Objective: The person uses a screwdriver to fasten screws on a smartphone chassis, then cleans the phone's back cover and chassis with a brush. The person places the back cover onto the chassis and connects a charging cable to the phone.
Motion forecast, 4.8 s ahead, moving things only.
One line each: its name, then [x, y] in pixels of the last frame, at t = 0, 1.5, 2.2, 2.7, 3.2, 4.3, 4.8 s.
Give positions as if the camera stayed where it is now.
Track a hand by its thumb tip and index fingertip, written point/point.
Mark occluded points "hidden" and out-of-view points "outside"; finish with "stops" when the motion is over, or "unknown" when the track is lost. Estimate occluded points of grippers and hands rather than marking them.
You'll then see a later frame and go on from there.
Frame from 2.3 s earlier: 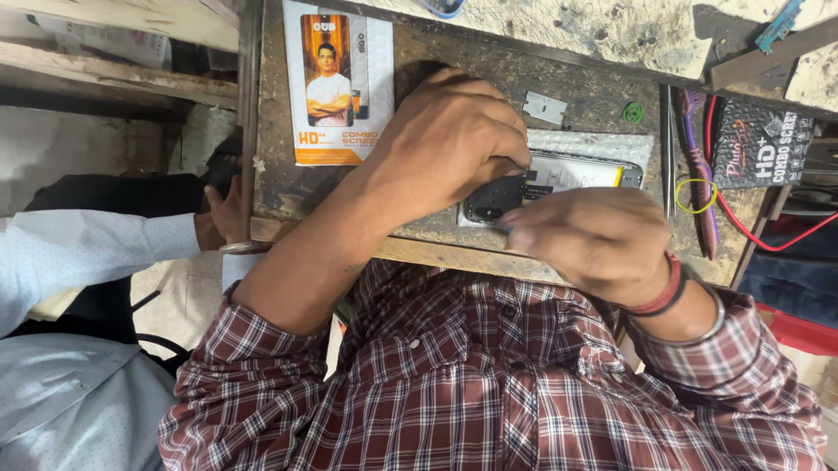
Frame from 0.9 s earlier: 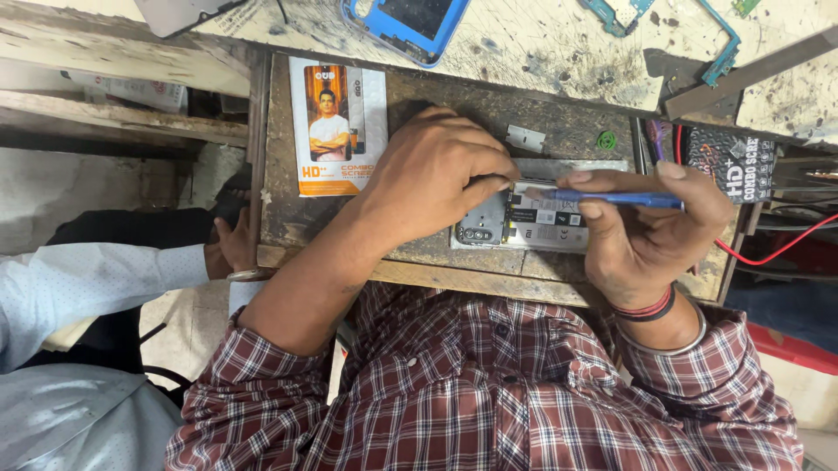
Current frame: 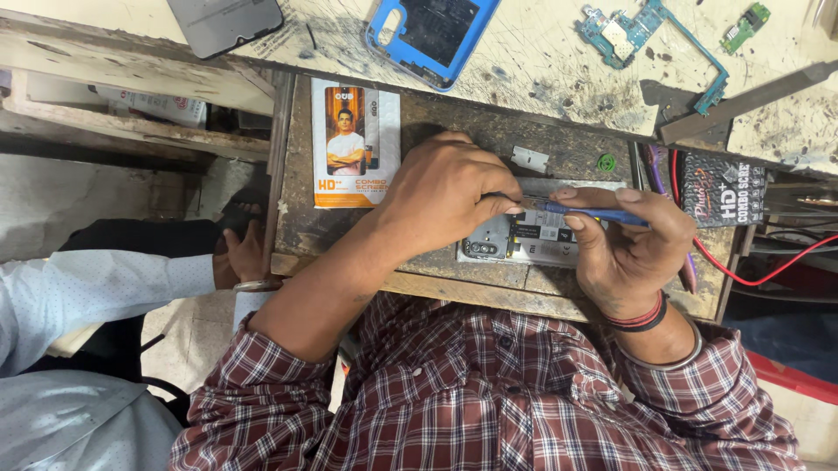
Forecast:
blue precision screwdriver: [596, 212] [516, 237] [505, 234] [511, 224] hidden hidden hidden
blue phone back cover: [429, 34] [429, 34] [429, 34] [442, 1] outside [625, 97] [554, 137]
left hand: [516, 214]/[511, 196] [489, 206]/[501, 177] [489, 199]/[502, 175] [460, 99]/[450, 71] [479, 113]/[486, 102] [544, 194]/[554, 202] [567, 273]/[487, 34]
right hand: [573, 216]/[631, 197] [507, 247]/[517, 222] [497, 255]/[498, 230] [505, 243]/[513, 211] [510, 257]/[505, 238] [741, 248]/[761, 211] [631, 229]/[636, 168]

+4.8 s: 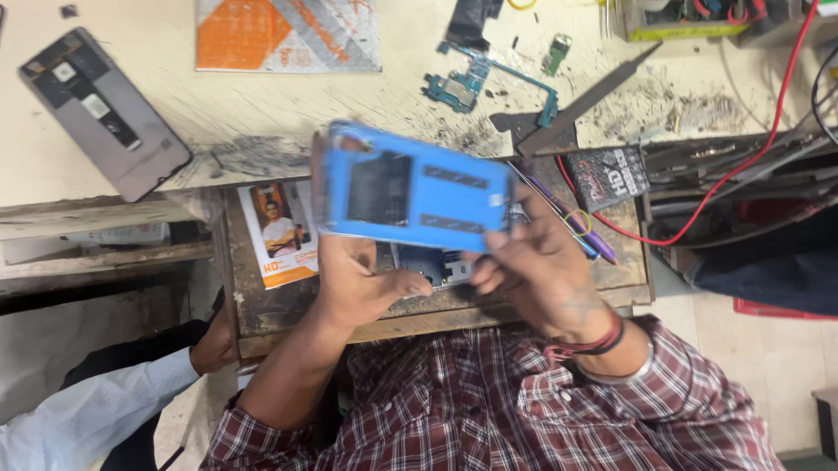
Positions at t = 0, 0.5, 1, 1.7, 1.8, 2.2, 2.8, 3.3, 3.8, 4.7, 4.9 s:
blue phone back cover: [416, 191] [335, 185] [373, 138] [445, 169] [456, 176] [483, 195] [475, 193] [466, 202] [459, 184] [452, 216] [453, 226]
pink and purple toothbrush: [571, 220] [571, 220] [576, 193] [553, 265] [532, 265] [507, 248] [509, 244] [504, 245] [470, 273] [519, 256] hidden
left hand: [417, 292]/[329, 151] [342, 245]/[365, 138] [342, 177]/[416, 126] [379, 228]/[460, 177] [392, 233]/[472, 190] [416, 242]/[492, 220] [410, 250]/[485, 221] [394, 247]/[480, 203] [387, 245]/[464, 192] [388, 280]/[462, 207] [390, 284]/[459, 219]
right hand: [496, 238]/[495, 190] [568, 221]/[576, 213] [617, 222]/[614, 195] [577, 267]/[572, 256] [560, 271]/[554, 254] [554, 245]/[525, 232] [537, 245]/[523, 238] [530, 242]/[515, 235] [510, 269]/[497, 262] [534, 269]/[523, 261] [515, 299]/[502, 288]

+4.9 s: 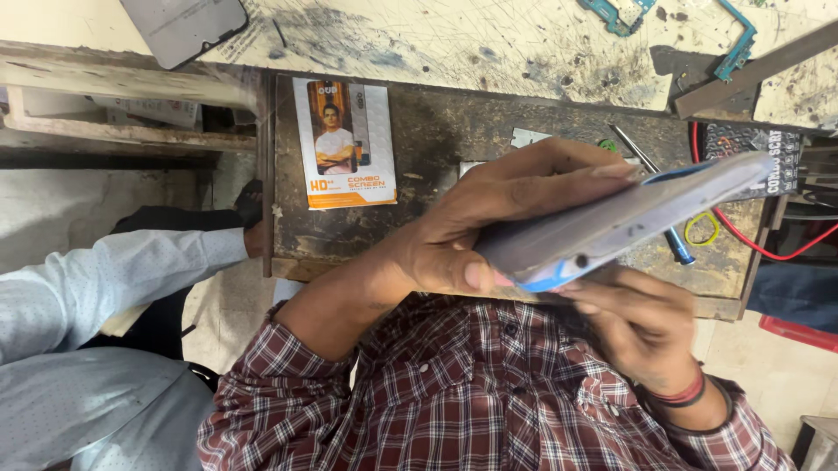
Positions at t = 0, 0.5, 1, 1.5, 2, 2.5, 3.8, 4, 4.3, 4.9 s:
blue phone back cover: [626, 220] [623, 276] [622, 296] [596, 235] [473, 162] [487, 213] [434, 208] [429, 217] [448, 209] [451, 190]
pink and purple toothbrush: hidden hidden hidden [594, 274] [616, 303] [599, 299] [548, 266] [620, 207] [550, 270] [583, 244]
left hand: [484, 275]/[596, 199] [476, 303]/[595, 225] [477, 318]/[600, 243] [449, 289]/[585, 195] [380, 133]/[517, 126] [402, 188]/[519, 162] [361, 193]/[445, 149] [352, 195]/[435, 148] [368, 189]/[453, 149] [371, 187]/[468, 159]
right hand: [594, 299]/[582, 284] [609, 301]/[608, 284] [609, 296]/[617, 237] [601, 282]/[591, 266] [666, 299]/[657, 302] [642, 316]/[634, 314] [581, 279]/[577, 269] [621, 253]/[622, 237] [588, 280]/[588, 275] [621, 279]/[614, 263]

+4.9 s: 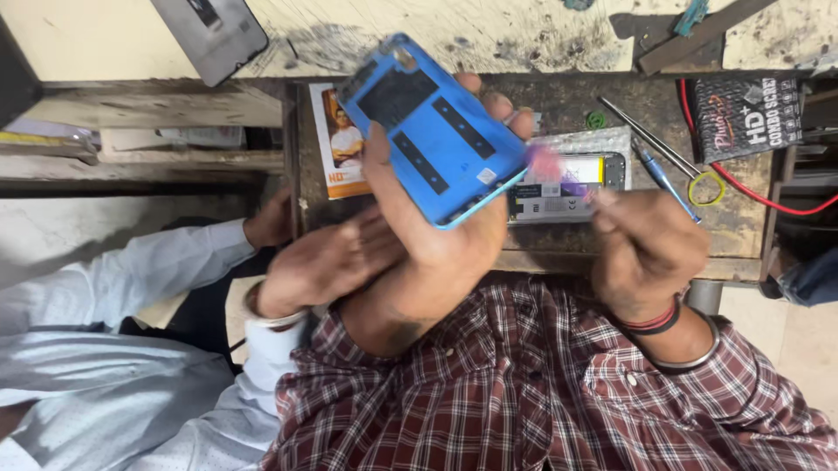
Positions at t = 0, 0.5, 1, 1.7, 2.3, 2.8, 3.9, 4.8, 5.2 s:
blue phone back cover: [433, 131] [436, 133] [418, 123] [422, 127] [541, 180] [542, 205] [525, 226] [516, 230] [521, 232]
pink and purple toothbrush: [574, 186] [551, 236] [555, 234] [605, 170] [544, 263] [602, 168] [595, 171] [563, 213] [590, 171]
left hand: [368, 136]/[443, 99] [384, 134]/[444, 104] [361, 129]/[442, 104] [363, 124]/[456, 91] [460, 160]/[573, 155] [473, 180]/[578, 190] [493, 214]/[535, 167] [491, 224]/[541, 194] [492, 220]/[541, 187]
right hand: [614, 215]/[604, 199] [607, 225]/[598, 219] [606, 215]/[595, 202] [618, 200]/[613, 187] [627, 253]/[596, 253] [684, 179]/[652, 164] [647, 190]/[636, 169] [619, 212]/[611, 202] [631, 186]/[618, 180]

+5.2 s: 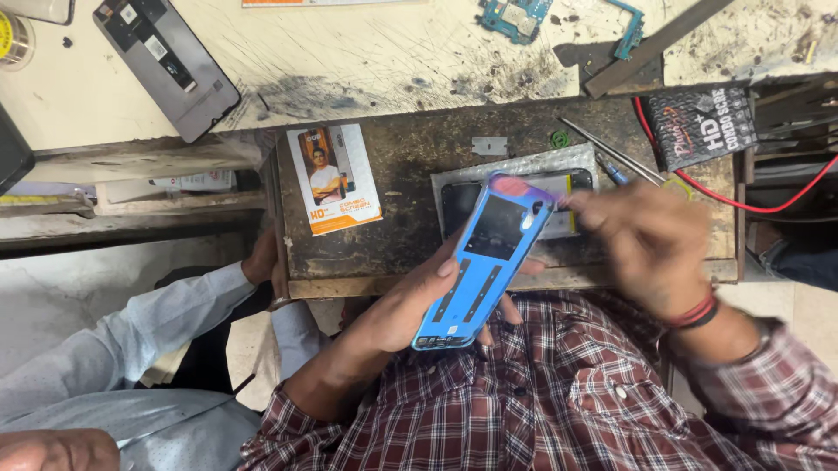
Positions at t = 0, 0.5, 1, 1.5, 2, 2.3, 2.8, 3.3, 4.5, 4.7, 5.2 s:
blue phone back cover: [482, 262] [464, 259] [472, 235] [488, 240] [492, 246] [491, 243] [469, 198] [404, 213] [379, 290] [339, 260] [378, 196]
pink and purple toothbrush: [547, 196] [553, 226] [527, 259] [530, 229] [563, 197] [519, 257] [507, 265] [533, 226] [493, 259] [493, 260] [549, 232]
left hand: [450, 254]/[502, 216] [445, 268]/[474, 195] [454, 252]/[465, 171] [450, 242]/[480, 175] [476, 275]/[493, 190] [466, 266]/[500, 205] [425, 231]/[488, 159] [395, 298]/[485, 167] [440, 288]/[393, 194] [393, 294]/[356, 184] [329, 204]/[348, 160]
right hand: [587, 209]/[573, 203] [602, 232]/[589, 218] [602, 242]/[577, 240] [596, 224]/[581, 226] [617, 207]/[598, 202] [604, 226]/[587, 239] [559, 270]/[542, 261] [569, 256]/[554, 253] [521, 280]/[518, 263] [528, 277]/[523, 260] [562, 261]/[557, 246]

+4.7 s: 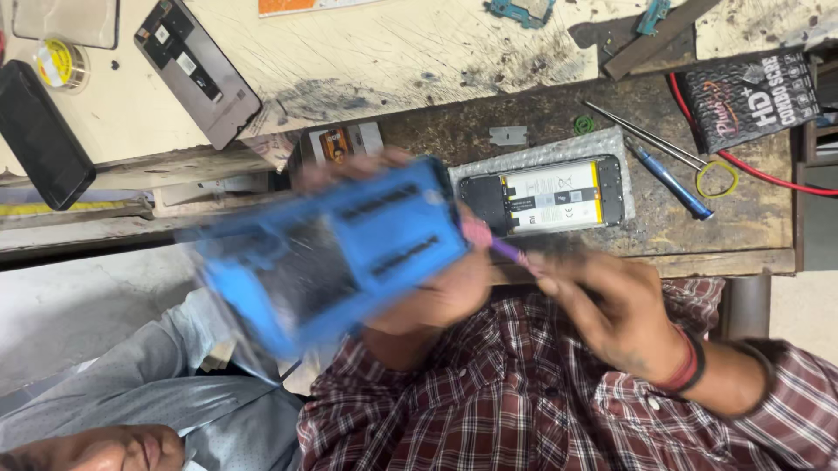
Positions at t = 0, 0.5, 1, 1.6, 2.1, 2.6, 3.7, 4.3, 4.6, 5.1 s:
blue phone back cover: [327, 262] [375, 192] [335, 46] [308, 78] stops
pink and purple toothbrush: [513, 254] [575, 224] [609, 188] [572, 158] [680, 123] [603, 258] [607, 218] [649, 200] [620, 260] [622, 267]
open smartphone chassis: [541, 198] [541, 198] [541, 198] [547, 201] [487, 206] [482, 287] [497, 287] [497, 280] [496, 278] [496, 268]
left hand: [391, 294]/[352, 182] [332, 202]/[348, 156] [369, 69]/outside [504, 221]/[460, 143] [523, 246]/[501, 169] [565, 276]/[572, 237] [566, 300]/[578, 265] [558, 290]/[572, 249] [548, 289]/[561, 236] [523, 235]/[541, 226]
right hand: [552, 272]/[546, 254] [590, 255]/[583, 239] [626, 224]/[641, 180] [609, 235]/[608, 147] [638, 217]/[646, 201] [684, 268]/[648, 237] [679, 230]/[644, 207] [702, 237]/[666, 207] [725, 256]/[667, 233] [674, 271]/[654, 248]

